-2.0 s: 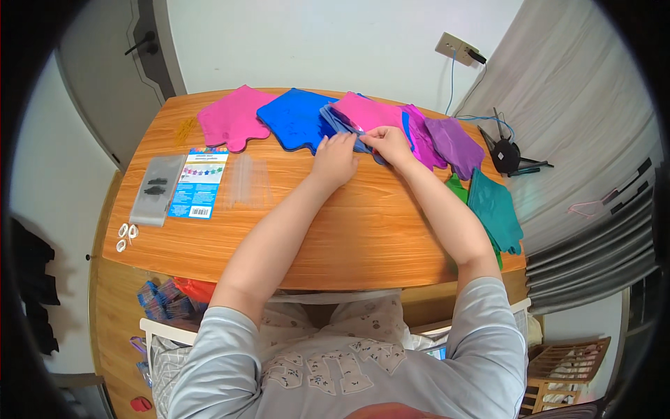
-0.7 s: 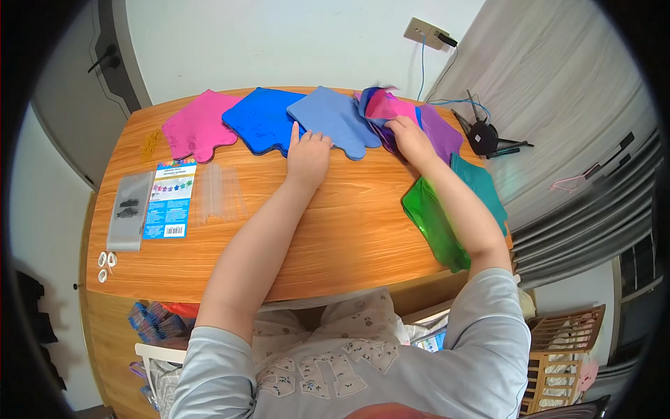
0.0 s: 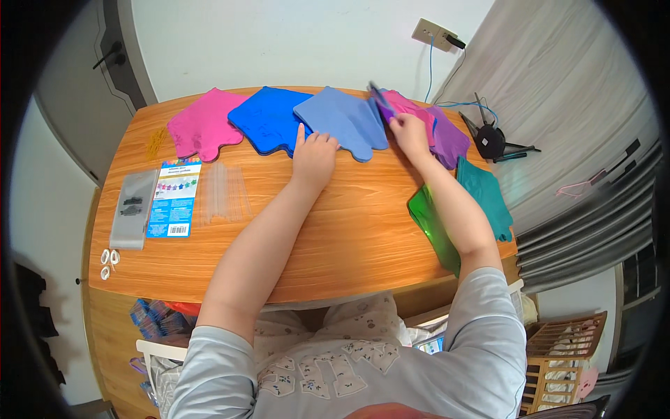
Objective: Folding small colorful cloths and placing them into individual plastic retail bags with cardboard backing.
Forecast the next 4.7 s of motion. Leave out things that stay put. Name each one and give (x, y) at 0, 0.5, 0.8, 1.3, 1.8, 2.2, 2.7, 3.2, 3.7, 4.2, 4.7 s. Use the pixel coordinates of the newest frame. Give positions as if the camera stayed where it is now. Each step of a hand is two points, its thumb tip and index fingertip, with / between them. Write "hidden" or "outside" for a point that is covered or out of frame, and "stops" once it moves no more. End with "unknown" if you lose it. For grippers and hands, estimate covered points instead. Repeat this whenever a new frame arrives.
bunch of multicolored foil sheets: (400, 110) (392, 112) (395, 115) (400, 116) (417, 102) (484, 97) (446, 126) (452, 116) (444, 127) (446, 133) (449, 132)
left hand: (336, 146)/(332, 144) (339, 145)/(335, 135) (346, 145)/(345, 125) (384, 149)/(384, 135) (387, 146)/(384, 137) (384, 148)/(380, 137) (385, 148)/(380, 138) (384, 148)/(379, 139) (382, 145)/(378, 135) (412, 153)/(411, 136) (429, 151)/(428, 136)
right hand: (392, 119)/(395, 121) (377, 136)/(381, 132) (388, 143)/(391, 137) (388, 138)/(396, 137) (432, 105)/(433, 107) (501, 83)/(505, 75) (433, 144)/(434, 137) (459, 128)/(460, 130) (434, 150)/(434, 145) (436, 142)/(441, 142) (435, 140)/(435, 144)

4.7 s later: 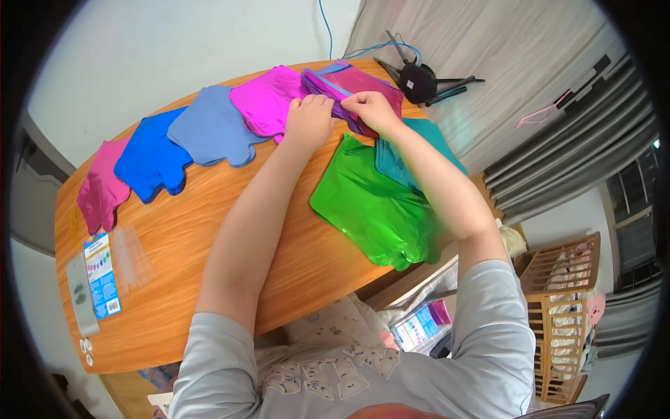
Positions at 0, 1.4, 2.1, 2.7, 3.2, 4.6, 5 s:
bunch of multicolored foil sheets: (356, 88) (436, 155) (433, 154) (507, 103) (475, 149) (393, 180) (419, 159)
left hand: (335, 118)/(330, 101) (412, 196)/(405, 188) (409, 202)/(421, 185) (410, 195)/(410, 185) (406, 199)/(410, 183) (381, 233)/(383, 228) (386, 220)/(389, 191)
right hand: (341, 103)/(343, 107) (440, 206)/(441, 195) (437, 197)/(443, 194) (547, 112)/(546, 112) (497, 158)/(495, 150) (405, 225)/(410, 219) (459, 180)/(465, 173)

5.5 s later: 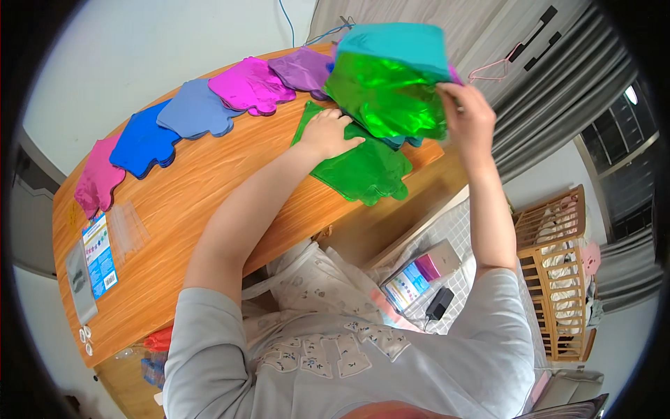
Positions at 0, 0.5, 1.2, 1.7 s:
bunch of multicolored foil sheets: (389, 80) (355, 270) (179, 282) (226, 227)
left hand: (361, 143)/(350, 119) (331, 133)/(328, 118) (86, 282)/(126, 249) (184, 268)/(164, 222)
right hand: (443, 91)/(443, 84) (432, 300)/(429, 295) (211, 227)/(212, 222) (254, 172)/(247, 159)

